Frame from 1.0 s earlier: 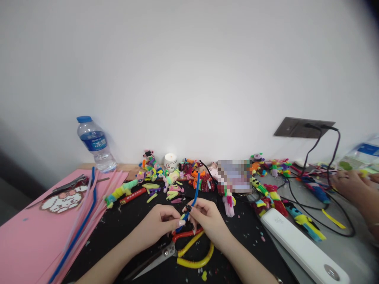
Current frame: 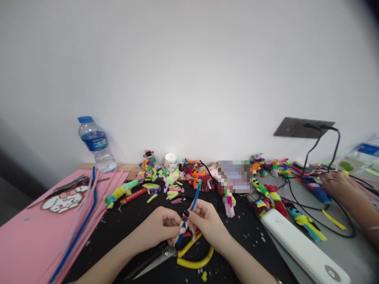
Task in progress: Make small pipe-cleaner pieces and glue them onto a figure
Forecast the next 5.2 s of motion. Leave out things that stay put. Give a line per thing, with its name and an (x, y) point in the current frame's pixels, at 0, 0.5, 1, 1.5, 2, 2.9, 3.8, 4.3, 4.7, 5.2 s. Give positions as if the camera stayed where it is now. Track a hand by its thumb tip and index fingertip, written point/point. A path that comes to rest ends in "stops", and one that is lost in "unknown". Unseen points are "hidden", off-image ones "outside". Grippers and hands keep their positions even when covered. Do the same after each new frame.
left hand: (188, 230)/(184, 234) (188, 234)/(181, 240) (180, 209)/(172, 220) (181, 211)/(181, 209) (179, 206)/(173, 210) (176, 209)/(180, 214) (178, 210)/(181, 210) (180, 215)/(181, 206) (182, 214)/(180, 209) (178, 209)/(182, 199)
right hand: (185, 211)/(189, 216) (180, 220)/(185, 222) (188, 208)/(193, 216) (187, 209)/(192, 218) (185, 216)/(184, 220) (185, 213)/(187, 210) (185, 212)/(186, 210) (185, 212)/(187, 213) (186, 213)/(186, 212) (188, 209)/(186, 207)

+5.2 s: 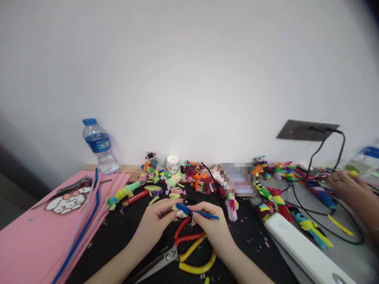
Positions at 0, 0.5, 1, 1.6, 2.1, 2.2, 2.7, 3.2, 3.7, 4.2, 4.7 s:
blue pipe cleaner: (190, 211) (190, 215) (186, 208) (182, 212) (179, 215) (179, 215) (185, 222) (188, 232) (187, 248) (198, 213) (188, 222)
short yellow-green pipe-cleaner piece: (175, 207) (176, 208) (174, 203) (174, 201) (172, 204) (170, 204) (178, 215) (182, 233) (180, 249) hidden hidden
left hand: (181, 212)/(184, 202) (185, 215)/(186, 218) (181, 203)/(181, 210) (183, 207)/(181, 220) (185, 212)/(179, 220) (184, 211)/(178, 219) (189, 225)/(183, 232) (192, 250)/(181, 257) (191, 263)/(179, 273) (180, 207)/(167, 225) (187, 228)/(185, 232)
right hand: (190, 213)/(189, 211) (187, 216)/(188, 217) (194, 212)/(194, 222) (189, 218)/(188, 228) (186, 225)/(180, 229) (187, 224)/(181, 230) (191, 211)/(197, 220) (188, 220)/(197, 226) (182, 240)/(190, 251) (200, 201)/(205, 217) (192, 212)/(195, 229)

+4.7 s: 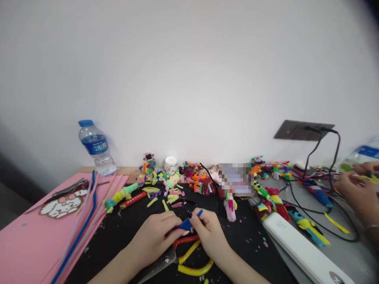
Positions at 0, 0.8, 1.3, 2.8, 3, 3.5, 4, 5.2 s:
blue pipe cleaner: (187, 223) (186, 219) (187, 220) (184, 233) (183, 232) (183, 223) (181, 223) (169, 191)
left hand: (185, 230)/(184, 234) (179, 223)/(180, 232) (184, 224)/(182, 235) (190, 227)/(183, 222) (188, 223)/(182, 221) (183, 219)/(183, 214) (180, 216)/(179, 222) (167, 196)/(164, 190)
right hand: (190, 213)/(193, 231) (190, 210)/(191, 226) (193, 210)/(198, 228) (188, 219)/(193, 227) (189, 220)/(190, 229) (188, 217)/(183, 227) (187, 223)/(177, 228) (192, 253)/(179, 234)

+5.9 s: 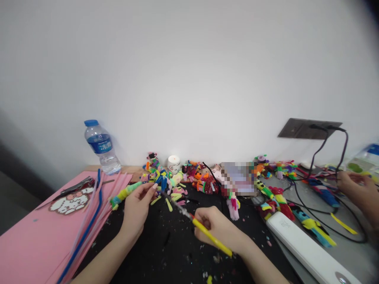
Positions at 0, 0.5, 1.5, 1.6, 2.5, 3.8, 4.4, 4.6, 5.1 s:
blue pipe cleaner: (162, 182) (165, 184) (171, 190) (171, 190) (187, 211) (189, 214) (188, 212) (187, 212) (168, 189)
scissors with red and yellow handles: (189, 216) (190, 212) (190, 209) (190, 210) (198, 197) (198, 198) (197, 197) (196, 196) (192, 208)
left hand: (158, 185)/(156, 184) (163, 189)/(160, 192) (172, 195)/(168, 201) (172, 195)/(168, 201) (186, 211)/(179, 216) (186, 218)/(181, 227) (185, 214)/(179, 224) (184, 215)/(179, 225) (168, 192)/(168, 193)
right hand: (195, 233)/(204, 233) (201, 209)/(191, 244) (197, 205)/(194, 233) (196, 204)/(194, 234) (188, 215)/(192, 212) (189, 217)/(192, 221) (194, 217)/(195, 216) (193, 215)/(196, 215) (201, 205)/(191, 237)

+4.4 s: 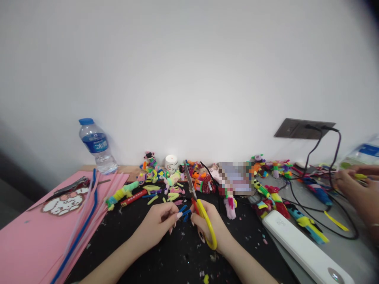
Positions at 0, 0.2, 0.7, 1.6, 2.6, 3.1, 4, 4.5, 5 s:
blue pipe cleaner: (185, 211) (184, 211) (165, 188) (168, 190) (168, 189) (174, 195) (166, 191) (161, 190) (156, 190)
scissors with red and yellow handles: (194, 196) (193, 195) (188, 207) (188, 208) (195, 200) (204, 193) stops
left hand: (182, 213)/(176, 223) (181, 214)/(176, 224) (165, 191)/(164, 192) (168, 195)/(166, 200) (167, 193)/(164, 197) (175, 200)/(169, 205) (164, 195)/(166, 190) (153, 187)/(157, 182) (173, 196)/(176, 198)
right hand: (191, 216)/(191, 215) (189, 214)/(192, 214) (197, 204)/(188, 236) (196, 202)/(194, 235) (200, 194)/(199, 223) (207, 191)/(201, 213) (196, 205)/(201, 212) stops

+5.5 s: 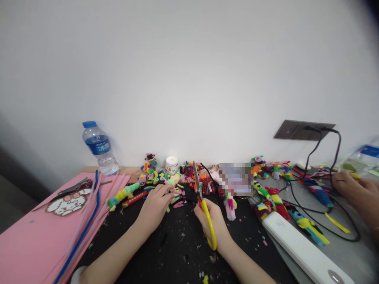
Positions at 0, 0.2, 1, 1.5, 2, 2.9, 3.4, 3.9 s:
scissors with red and yellow handles: (200, 195) (201, 195) (195, 209) (186, 216) (178, 227) (171, 236) stops
long pale pink pipe cleaner: (82, 221) (82, 221) (82, 221) (101, 221) (121, 221) (205, 222) (204, 207) (227, 198)
left hand: (173, 197)/(176, 198) (174, 197)/(179, 196) (166, 193)/(172, 186) (110, 189)/(114, 186) (129, 173)/(128, 164) (176, 199)/(175, 207) (184, 210)/(182, 220) (154, 190)/(156, 185)
right hand: (196, 206)/(201, 214) (196, 206)/(202, 214) (189, 217)/(202, 218) (185, 228)/(196, 225) (185, 240)/(185, 227) (192, 216)/(192, 225) (189, 214)/(191, 219) (204, 197)/(202, 207)

